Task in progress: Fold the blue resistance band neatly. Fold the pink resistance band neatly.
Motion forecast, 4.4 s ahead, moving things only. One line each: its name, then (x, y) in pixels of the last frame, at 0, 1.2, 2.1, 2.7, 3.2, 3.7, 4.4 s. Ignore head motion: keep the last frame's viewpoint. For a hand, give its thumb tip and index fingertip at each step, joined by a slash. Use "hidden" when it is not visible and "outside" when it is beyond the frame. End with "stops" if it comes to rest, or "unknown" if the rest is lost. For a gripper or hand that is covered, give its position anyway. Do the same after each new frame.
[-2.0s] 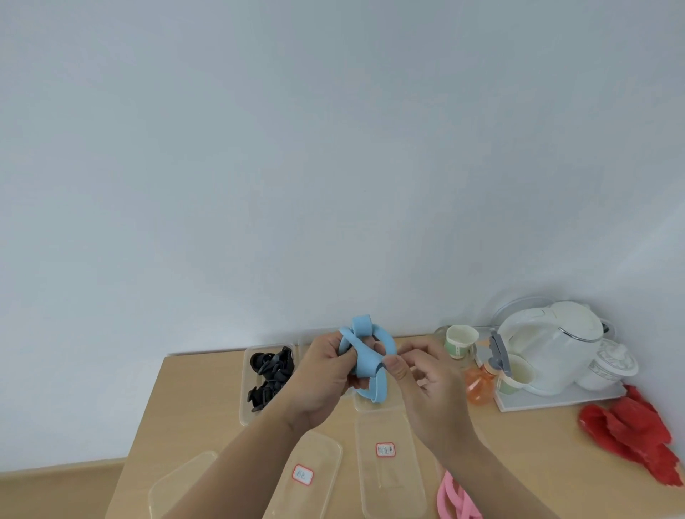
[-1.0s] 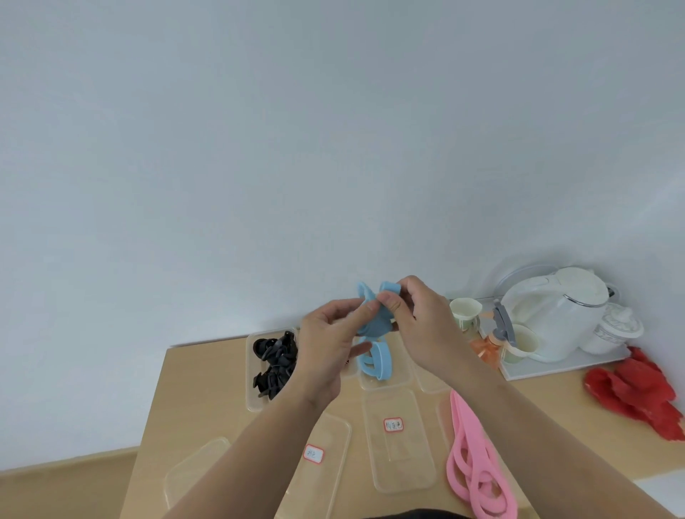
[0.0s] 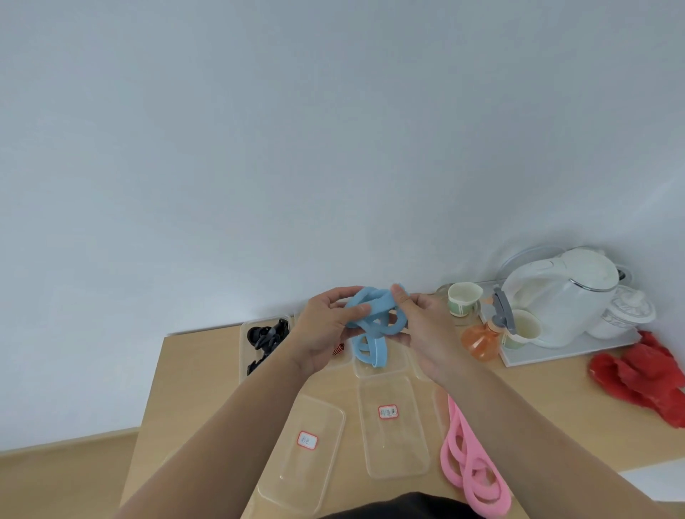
blue resistance band: (376, 310) (379, 327) (387, 338) stops
pink resistance band: (471, 453) (471, 453) (455, 432) (438, 416) (440, 389) (445, 370) (442, 320)
left hand: (368, 309)/(367, 295) (368, 334)/(361, 330) (455, 443)/(456, 446) (479, 442)/(477, 434) (505, 384)/(499, 381) (529, 367)/(520, 358) (556, 310)/(547, 288)
right hand: (394, 287)/(388, 306) (376, 385)/(379, 377) (478, 443)/(486, 439) (491, 420)/(498, 423) (512, 387)/(514, 384) (534, 368)/(532, 362) (567, 305)/(577, 305)

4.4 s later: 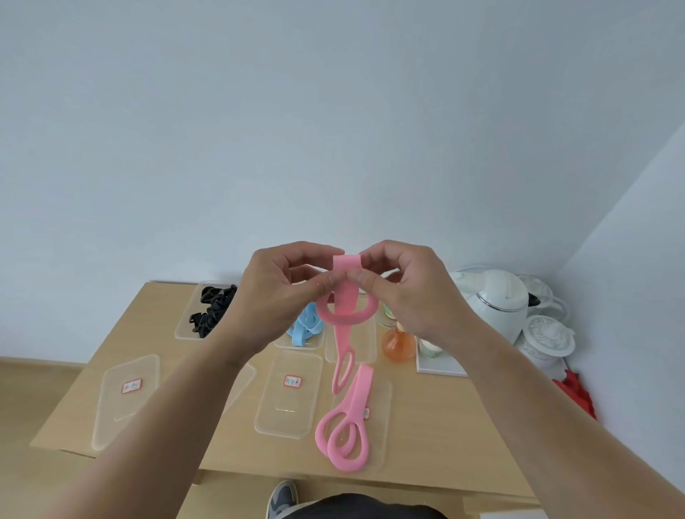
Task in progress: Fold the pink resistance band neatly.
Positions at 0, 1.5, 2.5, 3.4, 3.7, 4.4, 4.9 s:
pink resistance band: (346, 305) (296, 291) (278, 277) (279, 271) (283, 280) (283, 293) (291, 306)
left hand: (338, 273)/(342, 257) (270, 255)/(300, 268) (269, 260)/(286, 249) (272, 286)/(279, 268) (275, 284)/(282, 278) (271, 297)/(284, 282) (272, 317)/(293, 300)
right hand: (350, 272)/(351, 271) (289, 277)/(289, 279) (275, 262)/(277, 267) (268, 248)/(281, 255) (279, 245)/(281, 263) (273, 260)/(275, 281) (285, 281)/(283, 278)

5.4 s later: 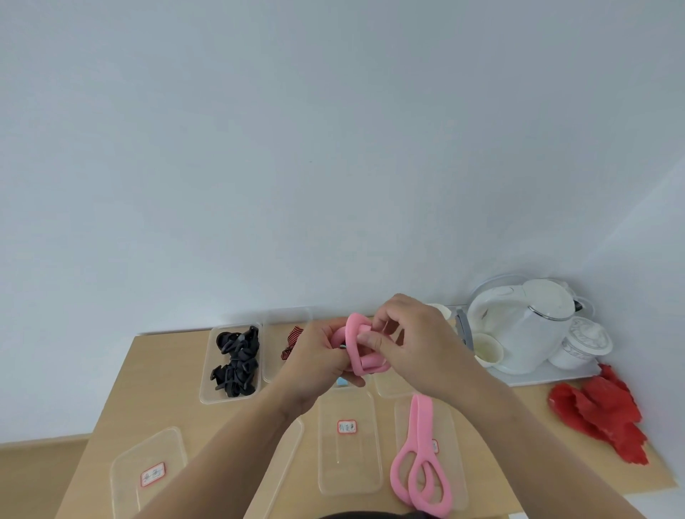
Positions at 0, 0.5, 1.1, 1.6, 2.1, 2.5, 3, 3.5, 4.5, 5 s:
pink resistance band: (359, 344) (361, 348) (357, 338) (360, 321) (367, 326) (381, 334) (395, 349) (393, 352) stops
pink resistance band: (421, 457) (421, 457) (421, 457) (421, 457) (421, 457) (421, 457) (421, 457) (421, 457) (447, 456) (470, 453)
left hand: (360, 363)/(380, 341) (363, 356)/(374, 348) (344, 311)/(364, 340) (363, 337)/(358, 314) (358, 330)/(362, 312) (368, 333)/(371, 324) (386, 339)/(391, 331) (380, 336)/(384, 335) (425, 461)/(413, 454) (442, 427)/(435, 418)
right hand: (359, 334)/(377, 337) (359, 337)/(374, 348) (355, 327)/(372, 335) (375, 306)/(386, 323) (398, 300)/(382, 319) (396, 332)/(390, 334) (405, 361)/(407, 371) (382, 372)/(386, 385) (437, 464)/(454, 472) (447, 430)/(440, 424)

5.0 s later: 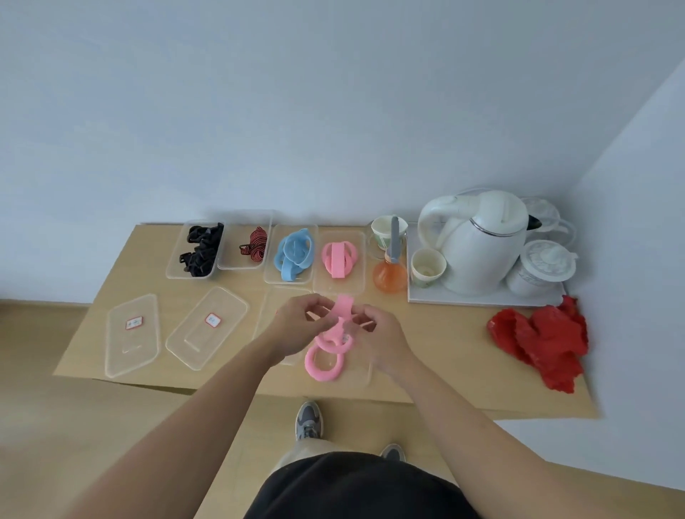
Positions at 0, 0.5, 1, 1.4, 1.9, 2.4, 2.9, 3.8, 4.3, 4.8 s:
pink resistance band: (335, 335) (295, 310) (187, 244) (90, 190) (56, 157) (43, 163) (74, 159) (118, 171) (134, 162) (90, 149)
left hand: (336, 317)/(336, 311) (307, 282)/(311, 282) (241, 229)/(252, 223) (174, 156)/(173, 149) (133, 123)/(149, 116) (115, 126)/(135, 127) (167, 183)/(174, 186) (170, 144)/(204, 160) (182, 159)/(197, 142) (188, 171)/(201, 158)
right hand: (345, 322)/(342, 317) (317, 286)/(318, 286) (261, 231)/(274, 226) (189, 153)/(180, 143) (142, 114)/(133, 115) (139, 121)/(128, 124) (148, 116)/(130, 115) (173, 178)/(178, 179) (229, 188)/(193, 164) (173, 165)/(182, 170)

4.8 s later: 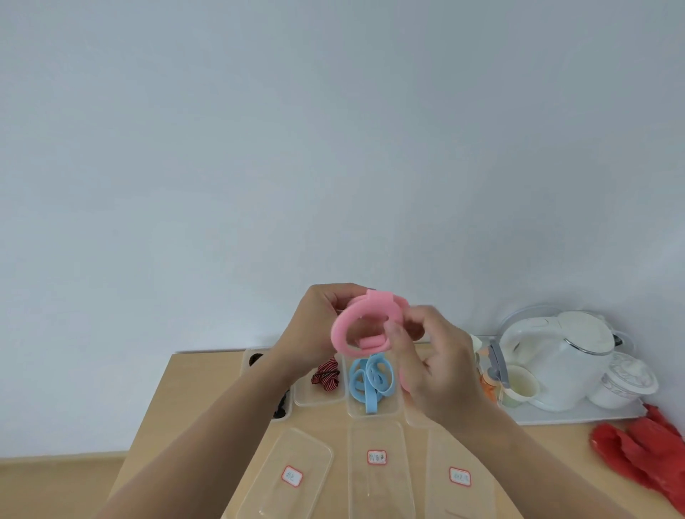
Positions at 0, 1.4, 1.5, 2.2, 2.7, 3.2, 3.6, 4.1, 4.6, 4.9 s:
pink resistance band: (369, 322) (357, 337) (357, 340) (373, 360) (379, 351) (401, 345) (420, 364) (430, 381) (427, 383) (425, 383)
left hand: (383, 322)/(384, 307) (363, 344)/(370, 329) (362, 342)/(369, 330) (366, 329)/(386, 356) (389, 336)/(387, 347) (392, 360)/(393, 346) (412, 356)/(414, 356) (427, 359)/(423, 355) (428, 365)/(423, 365) (414, 381)/(414, 379)
right hand: (392, 322)/(395, 325) (377, 338)/(380, 335) (372, 344)/(368, 339) (375, 334)/(375, 341) (405, 315)/(396, 330) (436, 319)/(422, 328) (439, 359)/(438, 362) (443, 387)/(441, 392) (440, 398)/(444, 401) (428, 427)/(423, 401)

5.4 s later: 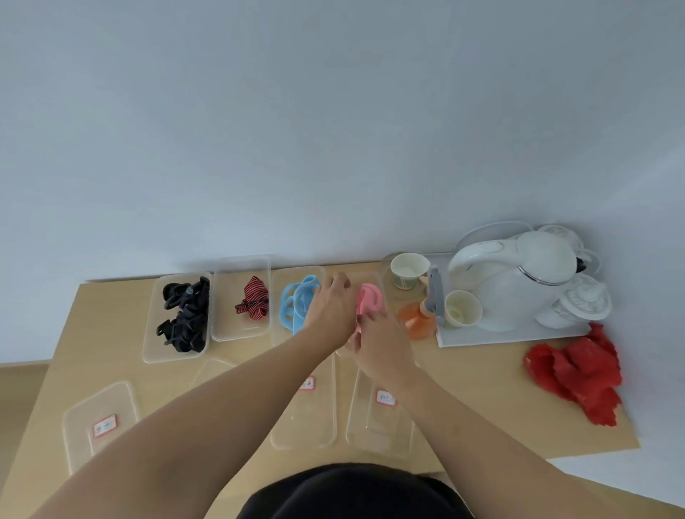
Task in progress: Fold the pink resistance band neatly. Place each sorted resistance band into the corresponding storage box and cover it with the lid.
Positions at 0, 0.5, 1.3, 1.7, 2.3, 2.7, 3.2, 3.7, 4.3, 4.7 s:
clear plastic lid with label: (306, 402) (302, 396) (313, 383) (321, 354) (306, 380) (295, 368) (313, 369) (297, 376) (299, 383) (299, 387)
clear plastic storage box: (299, 304) (299, 304) (299, 304) (302, 320) (304, 385) (301, 380) (304, 382) (300, 383) (300, 387) (300, 391)
left hand: (350, 307)/(356, 295) (265, 399)/(258, 392) (270, 352)/(275, 358) (275, 371)/(277, 347) (262, 424)/(278, 399) (265, 377)/(269, 386) (279, 373)/(286, 358) (267, 373)/(260, 342) (286, 398)/(264, 341) (273, 444)/(263, 342)
right hand: (359, 331)/(358, 326) (309, 397)/(318, 403) (336, 369)/(328, 373) (345, 340)/(343, 326) (316, 359)/(326, 327) (314, 363)/(329, 342) (312, 359)/(338, 332) (291, 382)/(320, 349) (300, 388)/(318, 340) (296, 401)/(316, 357)

